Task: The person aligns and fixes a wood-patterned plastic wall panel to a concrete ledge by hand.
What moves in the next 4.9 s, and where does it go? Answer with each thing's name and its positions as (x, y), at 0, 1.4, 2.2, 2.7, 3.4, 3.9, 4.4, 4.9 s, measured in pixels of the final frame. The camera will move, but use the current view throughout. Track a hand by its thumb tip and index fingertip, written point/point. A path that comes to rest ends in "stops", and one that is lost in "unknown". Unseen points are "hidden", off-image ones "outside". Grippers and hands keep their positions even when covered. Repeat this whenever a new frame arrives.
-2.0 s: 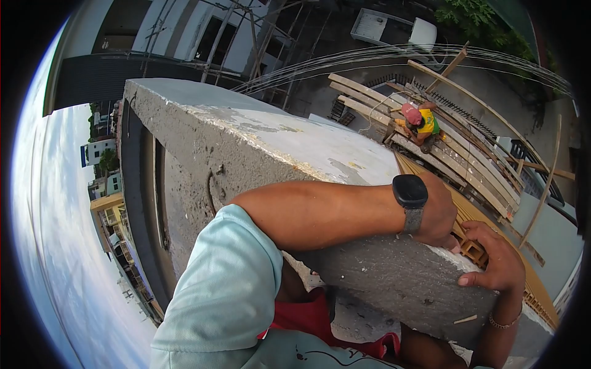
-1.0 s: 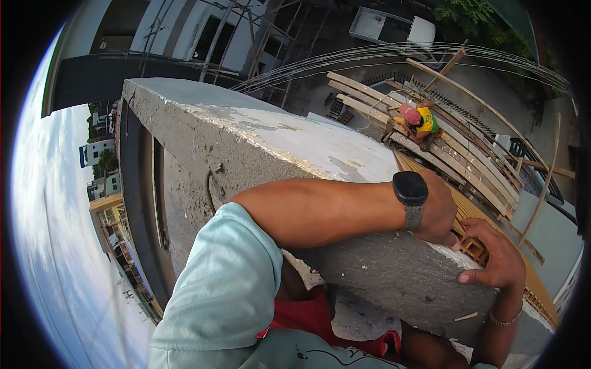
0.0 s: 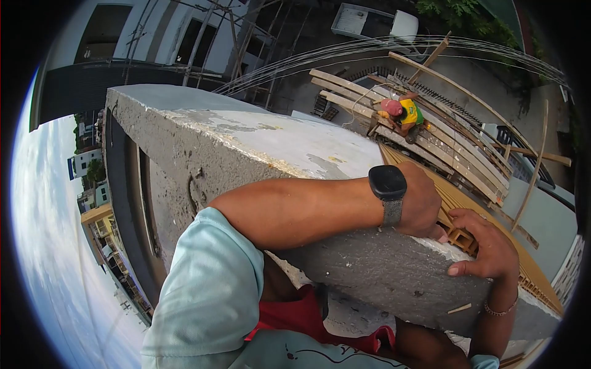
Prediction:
left hand: (438, 242)/(408, 207) (440, 256)/(405, 206) (431, 262)/(403, 208) stops

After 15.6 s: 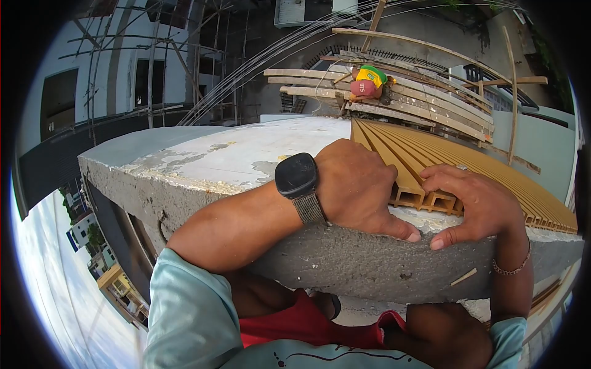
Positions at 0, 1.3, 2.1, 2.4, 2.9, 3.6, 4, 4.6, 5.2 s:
wood-patterned fluted wall panel: (406, 163) (407, 163) (407, 163) (407, 164) (405, 167) (404, 167) (412, 172) (410, 180) (414, 181)
left hand: (406, 243)/(361, 189) (408, 243)/(363, 187) (407, 243)/(362, 188) (406, 243)/(361, 188) (406, 242)/(362, 189) (406, 244)/(362, 192) (409, 238)/(371, 201) (406, 237)/(367, 196) (403, 233)/(365, 183)

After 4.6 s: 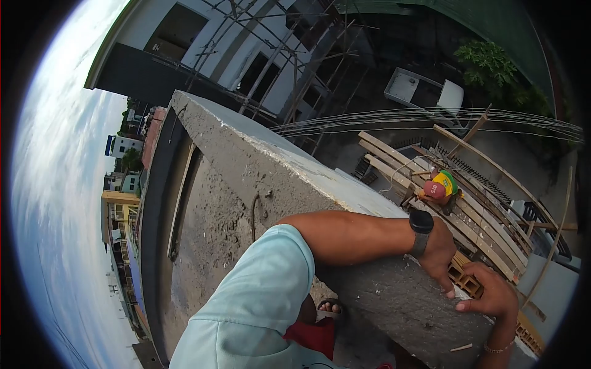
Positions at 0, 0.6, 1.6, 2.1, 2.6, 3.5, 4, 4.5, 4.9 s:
wood-patterned fluted wall panel: (459, 263) (461, 265) (455, 273) (452, 267) (460, 269) (466, 276) (469, 277) (464, 258) (466, 256)
left hand: (443, 297)/(427, 264) (441, 295)/(429, 255) (457, 282)/(428, 255) (465, 264)/(435, 248) (463, 258)/(444, 236) (469, 263)/(448, 247) (470, 271)/(448, 249) (462, 273)/(444, 245) (461, 272)/(446, 241)

